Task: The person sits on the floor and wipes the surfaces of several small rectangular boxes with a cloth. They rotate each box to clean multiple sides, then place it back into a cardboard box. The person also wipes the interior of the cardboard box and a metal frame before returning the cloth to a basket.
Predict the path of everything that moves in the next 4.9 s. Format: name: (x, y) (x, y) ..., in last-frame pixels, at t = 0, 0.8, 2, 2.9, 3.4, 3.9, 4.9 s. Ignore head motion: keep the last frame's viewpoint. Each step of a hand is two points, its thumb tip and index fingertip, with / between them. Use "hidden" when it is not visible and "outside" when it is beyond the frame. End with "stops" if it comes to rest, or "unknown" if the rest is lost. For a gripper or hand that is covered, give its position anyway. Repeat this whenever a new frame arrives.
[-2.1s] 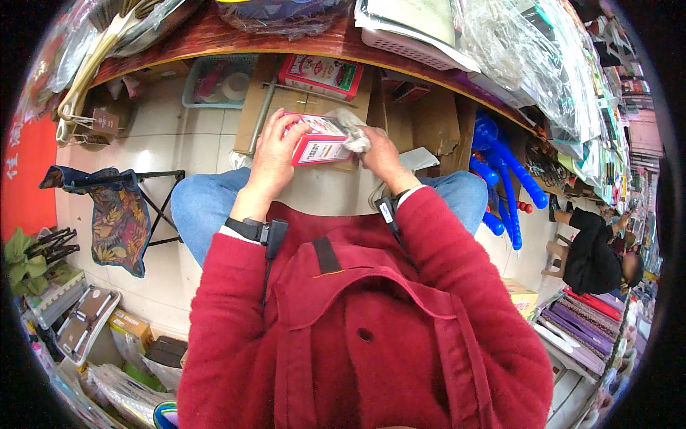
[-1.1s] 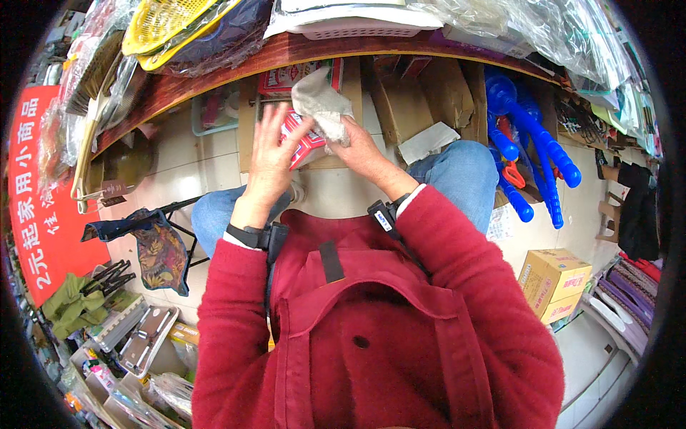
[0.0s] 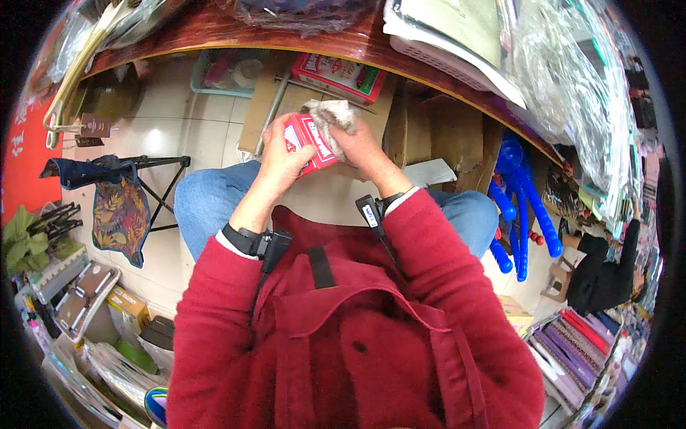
red playing-card box: (311, 144) (325, 143) (322, 145) (316, 144) (323, 139) (318, 137) (331, 138)
grey-white cloth: (333, 121) (385, 146) (383, 152) (331, 119) (369, 128) (370, 140) (391, 166)
left hand: (311, 148)/(293, 117) (302, 133)/(291, 117) (310, 138)/(273, 121) (320, 159)/(297, 100) (312, 165)/(285, 108) (308, 161)/(282, 114) (284, 142)/(285, 125)
right hand: (327, 126)/(324, 115) (380, 153)/(390, 141) (379, 156)/(388, 145) (329, 134)/(326, 112) (367, 126)/(372, 119) (368, 134)/(369, 131) (393, 147)/(390, 139)

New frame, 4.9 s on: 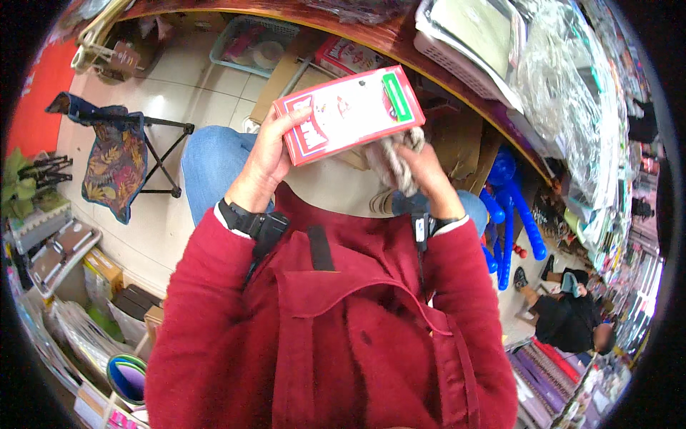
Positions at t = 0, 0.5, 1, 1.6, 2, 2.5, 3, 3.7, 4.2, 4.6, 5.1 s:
red playing-card box: (349, 115) (344, 120) (334, 108) (336, 101) (344, 118) (352, 126) (355, 179) (359, 134) (385, 144) (395, 154) (415, 172)
grey-white cloth: (394, 157) (418, 121) (383, 136) (346, 171) (408, 108) (382, 109) (358, 110) stops
left hand: (307, 108)/(307, 97) (307, 114)/(301, 102) (299, 104)/(305, 99) (292, 100)/(297, 96) (288, 114)/(292, 104) (289, 118)/(292, 99) (335, 149)/(347, 116) (352, 145)/(357, 121) (354, 172)/(361, 120) (366, 181)/(384, 131) (388, 191)/(415, 139)
right hand: (399, 139)/(396, 133) (421, 114)/(412, 108) (389, 126)/(391, 113) (356, 186)/(351, 162) (407, 107)/(399, 100) (398, 114)/(398, 107) (367, 190)/(349, 160) (365, 169)/(366, 130) (379, 165)/(396, 112) (388, 180)/(405, 127) (418, 190)/(442, 153)

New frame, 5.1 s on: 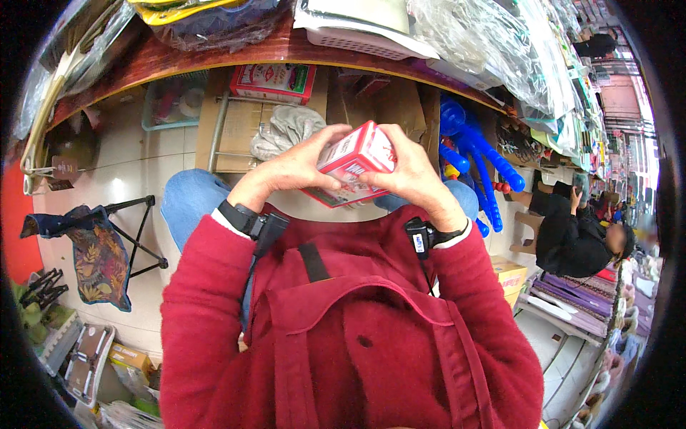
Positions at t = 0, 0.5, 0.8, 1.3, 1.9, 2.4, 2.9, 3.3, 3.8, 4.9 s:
red playing-card box: (353, 163) (388, 114) (380, 114) hidden hidden hidden (378, 96) stops
red playing-card box: (272, 82) (272, 82) (272, 82) (272, 82) (272, 82) (272, 82) (272, 82) (256, 85) (253, 84) (264, 87)
left hand: (339, 189)/(346, 129) (316, 159)/(314, 131) (309, 162)/(307, 139) (314, 159)/(311, 140) (314, 160)/(313, 141) (315, 158)/(313, 140) (296, 142)/(295, 126) (275, 140)/(276, 123) (276, 143)/(277, 126) (301, 115)/(285, 111)
right hand: (366, 177)/(377, 132) (394, 109)/(424, 100) (377, 114)/(402, 103) (371, 103)/(387, 93) (373, 108)/(383, 98) (378, 104)/(384, 96) (334, 93)/(336, 86) (306, 79)/(311, 77) (308, 74)/(310, 75) (307, 93)/(319, 89)

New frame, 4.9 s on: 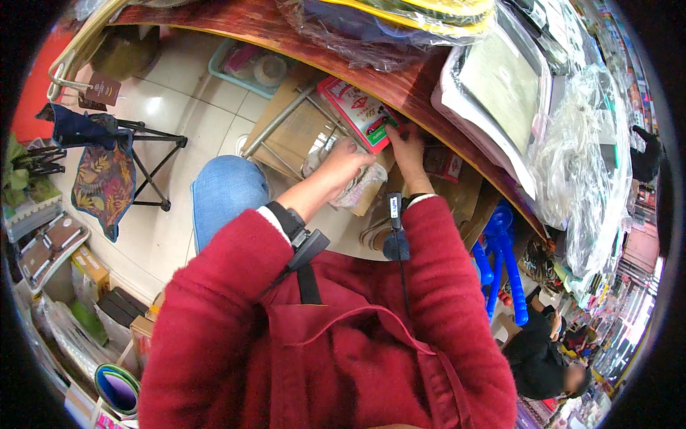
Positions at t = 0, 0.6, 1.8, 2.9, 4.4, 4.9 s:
red playing-card box: (358, 113) (363, 119) (331, 199) (305, 165) (324, 182) (334, 177)
grey-white cloth: (348, 179) (348, 179) (348, 179) (341, 170) (383, 197) (370, 198)
left hand: (377, 158)/(360, 138) (373, 156)/(378, 148) (301, 186)/(315, 187) (271, 142)/(294, 149) (323, 158)/(335, 155) (330, 167)/(329, 152)
right hand: (387, 129)/(399, 129) (395, 128)/(403, 127) (342, 189)/(343, 178) (334, 183)/(338, 164) (382, 196)/(386, 175) (368, 203)/(367, 178)

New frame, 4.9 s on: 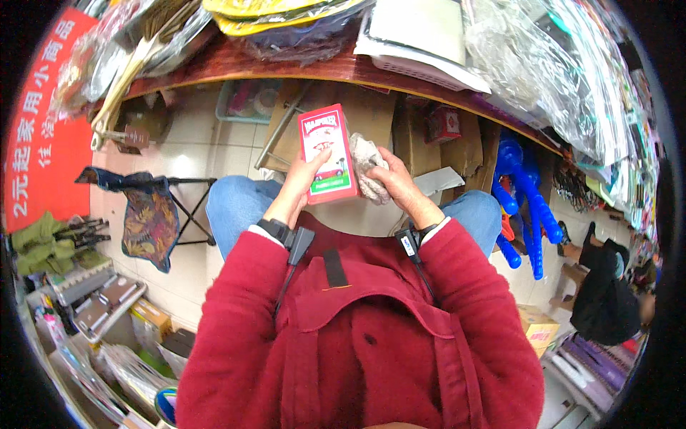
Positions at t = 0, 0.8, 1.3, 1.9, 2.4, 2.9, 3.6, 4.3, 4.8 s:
red playing-card box: (327, 153) (335, 146) (334, 143) (321, 144) (286, 150) (313, 150) (327, 146) (340, 142) (338, 143)
grey-white cloth: (370, 167) (375, 144) (364, 139) (354, 175) (308, 139) (345, 153) (311, 138) (409, 153) (313, 138)
left hand: (329, 152)/(327, 143) (334, 172)/(318, 134) (338, 163)/(317, 121) (316, 162)/(302, 123) (287, 167)/(269, 133) (309, 167)/(286, 132) (335, 154)/(327, 132) (339, 162)/(317, 128) (336, 156)/(325, 132)
right hand: (370, 172)/(364, 153) (374, 152)/(371, 127) (367, 143)/(363, 122) (369, 188)/(365, 178) (322, 169)/(318, 136) (344, 172)/(349, 155) (323, 159)/(323, 129) (398, 150)/(411, 140) (321, 160)/(323, 131)

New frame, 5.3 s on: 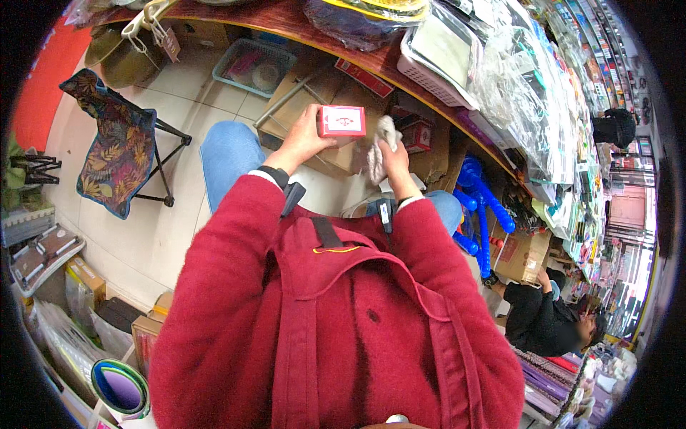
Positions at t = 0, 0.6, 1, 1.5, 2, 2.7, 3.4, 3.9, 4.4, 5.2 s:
red playing-card box: (341, 122) (338, 124) (337, 126) (341, 124) (336, 127) (313, 133) (331, 137) (320, 142) (339, 137) (314, 135)
grey-white cloth: (382, 146) (331, 111) (378, 146) (369, 134) (307, 122) (351, 121) (375, 154) (339, 126) (366, 146) (328, 126)
left hand: (335, 141)/(323, 111) (332, 140)/(329, 111) (331, 145)/(320, 110) (336, 141)/(337, 109) (307, 143)/(312, 125) (302, 149)/(298, 120) (306, 144)/(308, 118) (305, 141)/(319, 120) (321, 144)/(339, 127) (316, 160)/(303, 101)
right hand: (379, 140)/(387, 136) (333, 130)/(344, 107) (376, 136)/(381, 132) (374, 129)/(373, 119) (310, 141)/(318, 124) (349, 133)/(353, 118) (374, 152)/(378, 145) (338, 140)/(347, 123) (366, 144)/(366, 134) (327, 141)/(327, 123)

